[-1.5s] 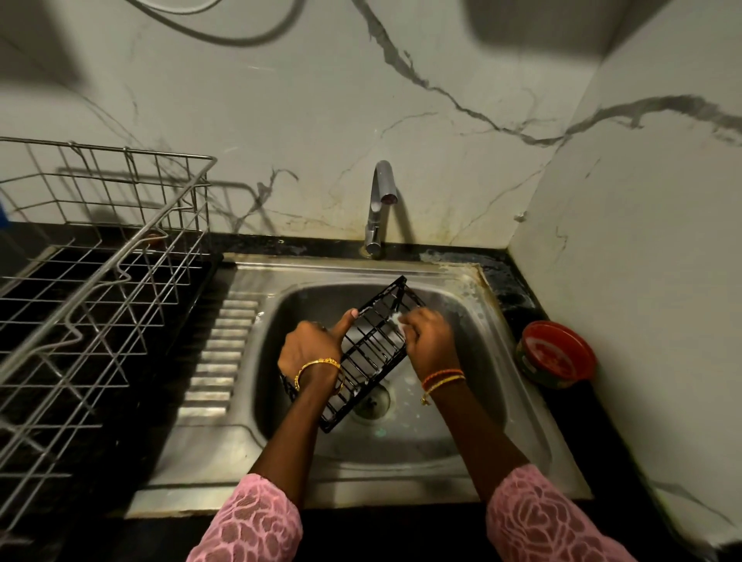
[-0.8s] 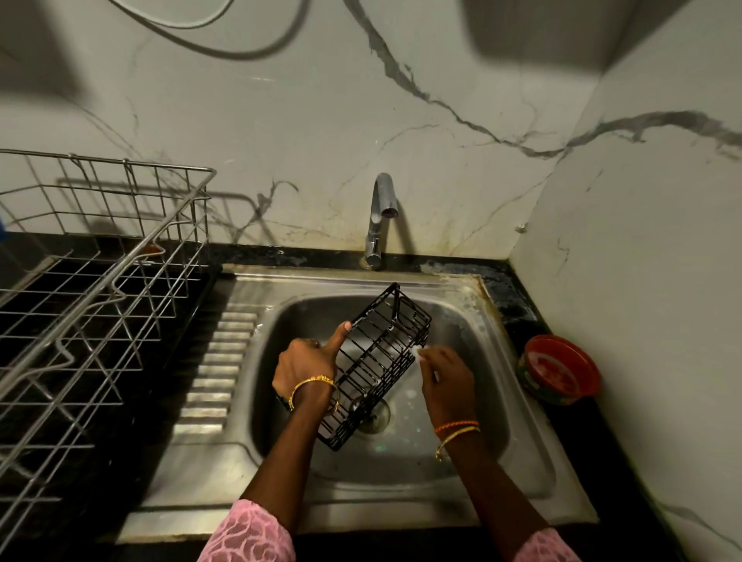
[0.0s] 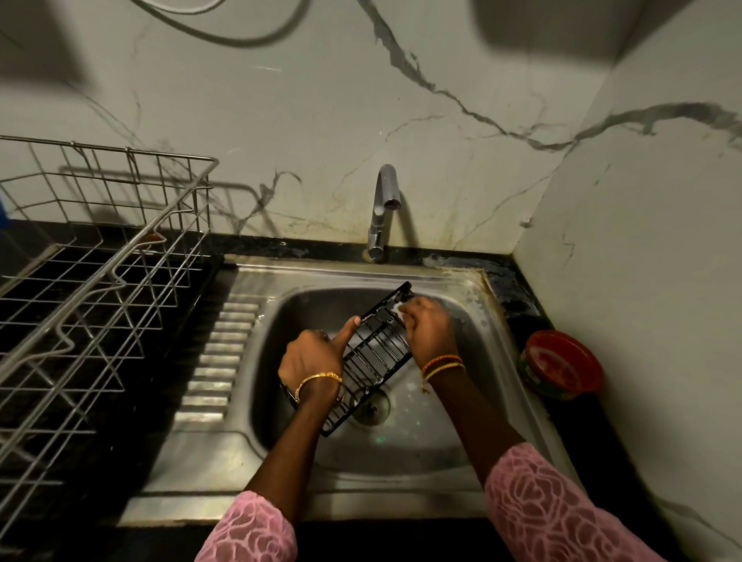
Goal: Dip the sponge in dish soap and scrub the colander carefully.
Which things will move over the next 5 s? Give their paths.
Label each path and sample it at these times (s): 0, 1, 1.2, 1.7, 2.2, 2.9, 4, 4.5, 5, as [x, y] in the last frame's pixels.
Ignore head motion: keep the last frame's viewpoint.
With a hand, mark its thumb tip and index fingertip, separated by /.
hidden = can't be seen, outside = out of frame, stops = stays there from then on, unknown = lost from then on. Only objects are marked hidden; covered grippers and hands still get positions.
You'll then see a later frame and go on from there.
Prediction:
black wire basket: [359, 358] [353, 359] [357, 358] [361, 353] [356, 356] [364, 362] [368, 362] [371, 357] [379, 381]
small green sponge: [399, 308] [386, 296] [398, 290] [411, 281] [417, 317] [424, 321] [423, 301] [405, 302] [391, 324]
left hand: [358, 315]/[332, 359] [318, 314]/[319, 349] [321, 315]/[322, 349] [320, 318]/[322, 349] [315, 317]/[316, 346] [322, 322]/[323, 352] [326, 324]/[326, 362] [358, 300]/[368, 345] [359, 286]/[371, 330]
right hand: [409, 312]/[402, 308] [409, 308]/[391, 291] [413, 296]/[397, 284] [416, 283]/[410, 276] [425, 317]/[422, 317] [435, 331]/[429, 321] [429, 304]/[428, 298] [407, 306]/[403, 296] [403, 321]/[397, 311]

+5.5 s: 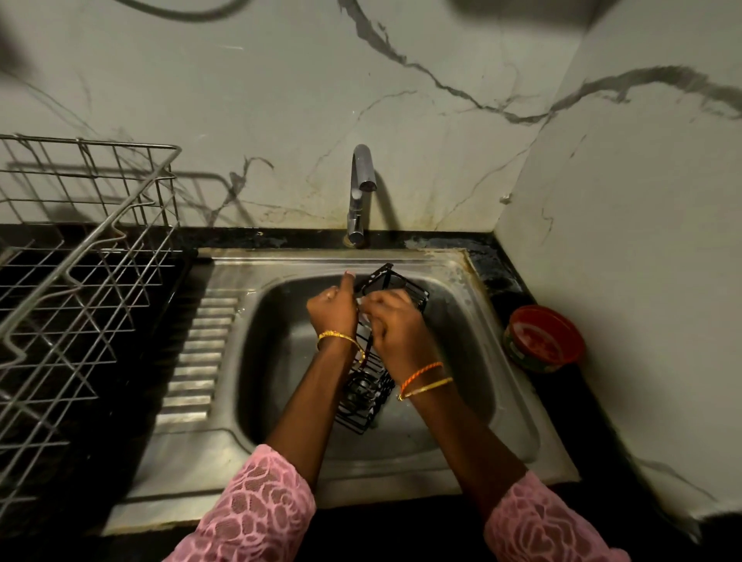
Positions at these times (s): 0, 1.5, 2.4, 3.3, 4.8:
black wire basket: [373, 350] [366, 333] [374, 354] [356, 332] [369, 350]
small green sponge: [362, 304] hidden [418, 288] [388, 253] [394, 277]
left hand: [349, 276]/[353, 298] [304, 280]/[342, 298] [301, 287]/[333, 308] [284, 272]/[302, 307] [299, 288]/[314, 326]
right hand: [379, 310]/[365, 307] [404, 295]/[409, 308] [421, 293]/[409, 279] [386, 260]/[399, 233] [407, 276]/[391, 266]

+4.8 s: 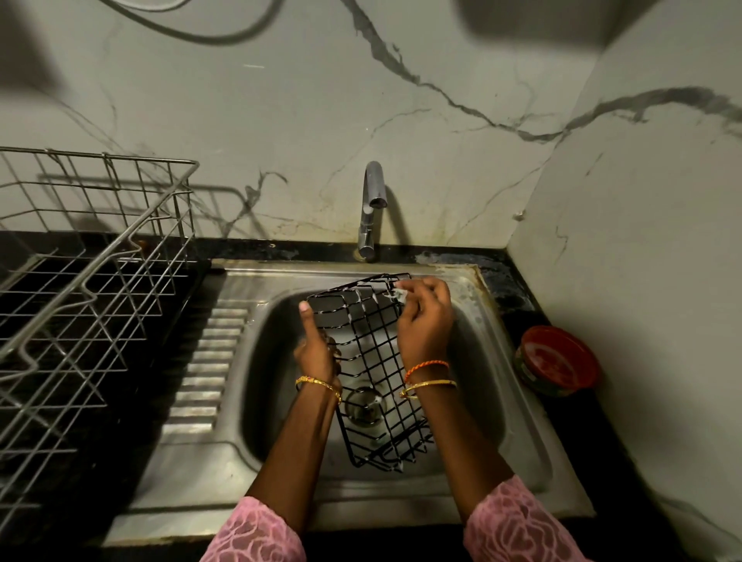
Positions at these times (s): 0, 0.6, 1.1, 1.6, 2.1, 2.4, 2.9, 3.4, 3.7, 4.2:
small green sponge: [402, 294] [385, 294] [391, 295] [366, 307] [410, 287] [411, 299] [355, 318] [391, 307] [400, 304] [332, 328]
left hand: [307, 303]/[321, 341] [305, 308]/[321, 348] [301, 312]/[319, 351] [300, 314]/[317, 352] [296, 316]/[314, 352] stops
right hand: [415, 294]/[399, 284] [388, 293]/[382, 287] [401, 295]/[390, 287] [382, 305]/[367, 297] [416, 284]/[412, 278] [415, 297]/[413, 290] [370, 340]/[353, 313] [397, 316]/[383, 305] [415, 304]/[403, 294] [359, 349]/[334, 326]

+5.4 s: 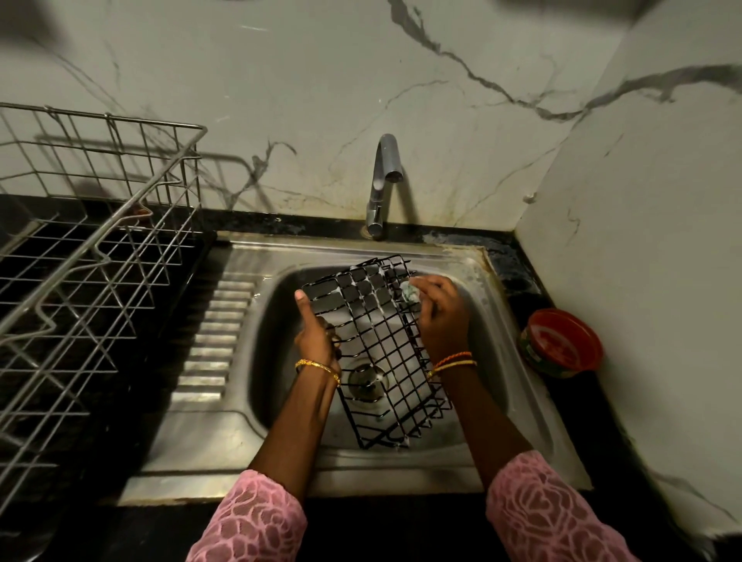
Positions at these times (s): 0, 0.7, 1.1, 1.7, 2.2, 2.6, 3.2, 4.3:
black wire basket: [377, 348] [376, 345] [372, 343] [368, 343] [370, 342] [368, 341] [363, 340] [360, 338]
small green sponge: [410, 291] [419, 281] [404, 294] [404, 297] [349, 320] [358, 334] [397, 305] [405, 308]
left hand: [303, 291]/[322, 328] [298, 292]/[318, 328] [299, 290]/[319, 325] [293, 293]/[315, 329] [289, 296]/[319, 322] [282, 296]/[311, 327] [280, 295]/[309, 324] [274, 299]/[305, 327]
right hand: [427, 294]/[412, 282] [439, 287]/[423, 275] [414, 308]/[398, 292] [417, 299]/[410, 287] [350, 347]/[338, 333] [379, 343]/[360, 333] [410, 306]/[402, 296] [420, 306]/[405, 301]

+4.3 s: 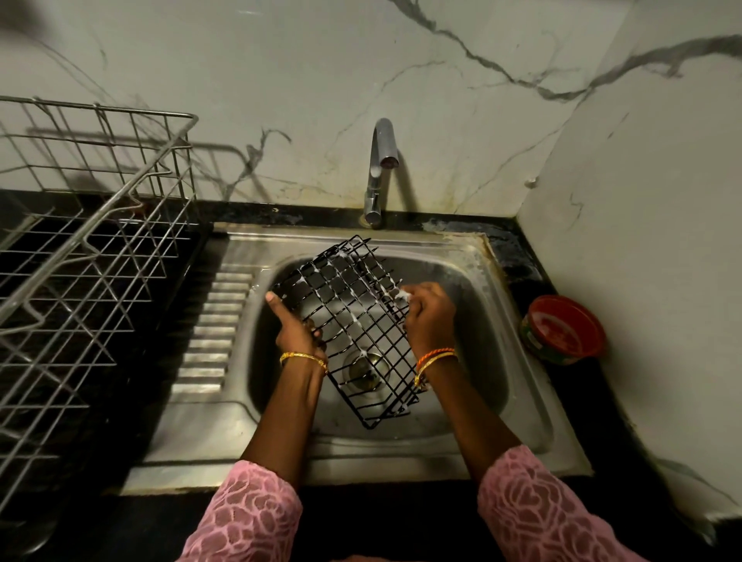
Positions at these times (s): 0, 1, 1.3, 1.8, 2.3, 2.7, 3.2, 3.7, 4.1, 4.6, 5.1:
small green sponge: [403, 297] [375, 318] [383, 313] [379, 326] [358, 350] [391, 315] [410, 303] [400, 315] [414, 301] [390, 324] [367, 355]
left hand: [271, 290]/[303, 317] [267, 290]/[300, 313] [269, 288]/[302, 312] [268, 287]/[299, 311] [264, 291]/[299, 309] [267, 290]/[301, 309] [263, 289]/[299, 309] [262, 291]/[298, 308] [260, 292]/[296, 308] [256, 294]/[293, 312] [256, 300]/[292, 314]
right hand: [419, 295]/[403, 289] [396, 330]/[369, 315] [402, 320]/[377, 315] [380, 324]/[374, 320] [368, 356]/[355, 342] [396, 318]/[385, 308] [415, 301]/[405, 295] [409, 312]/[398, 305] [423, 305]/[414, 296] [401, 331]/[384, 323] [386, 357]/[365, 352]

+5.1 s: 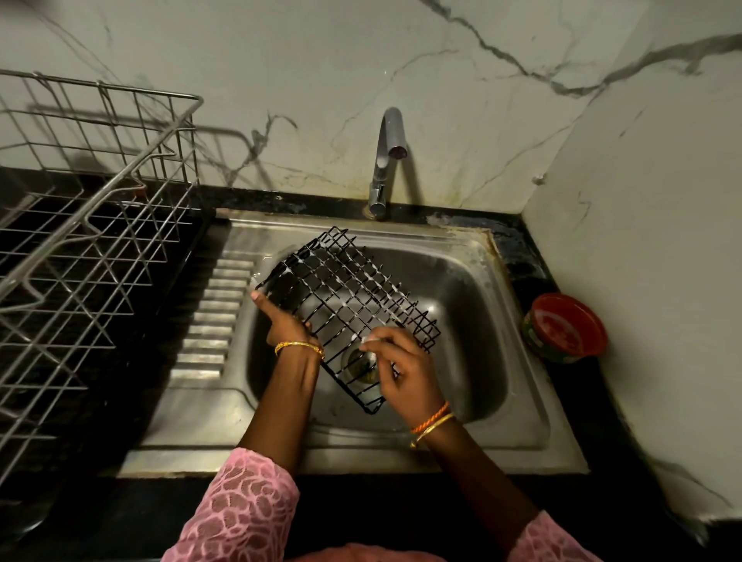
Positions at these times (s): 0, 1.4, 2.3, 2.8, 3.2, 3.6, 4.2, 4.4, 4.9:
black wire basket: [347, 315] [341, 315] [340, 315] [340, 312] [344, 312] [349, 313] [348, 317] [350, 317] [382, 311]
small green sponge: [368, 346] [405, 306] [404, 324] [406, 335] [413, 356] [435, 314] [416, 336] [431, 319] [558, 306]
left hand: [258, 287]/[293, 303] [252, 294]/[295, 304] [252, 298]/[291, 310] [248, 301]/[288, 298] [250, 302]/[293, 299] [257, 299]/[298, 307] [258, 299]/[295, 311] [260, 296]/[299, 307] [308, 256]/[331, 289]
right hand: [387, 349]/[366, 343] [415, 306]/[398, 306] [412, 332]/[396, 324] [410, 343]/[396, 334] [419, 360]/[407, 363] [444, 314]/[434, 315] [425, 335]/[413, 333] [441, 323]/[429, 317] [563, 305]/[564, 301]

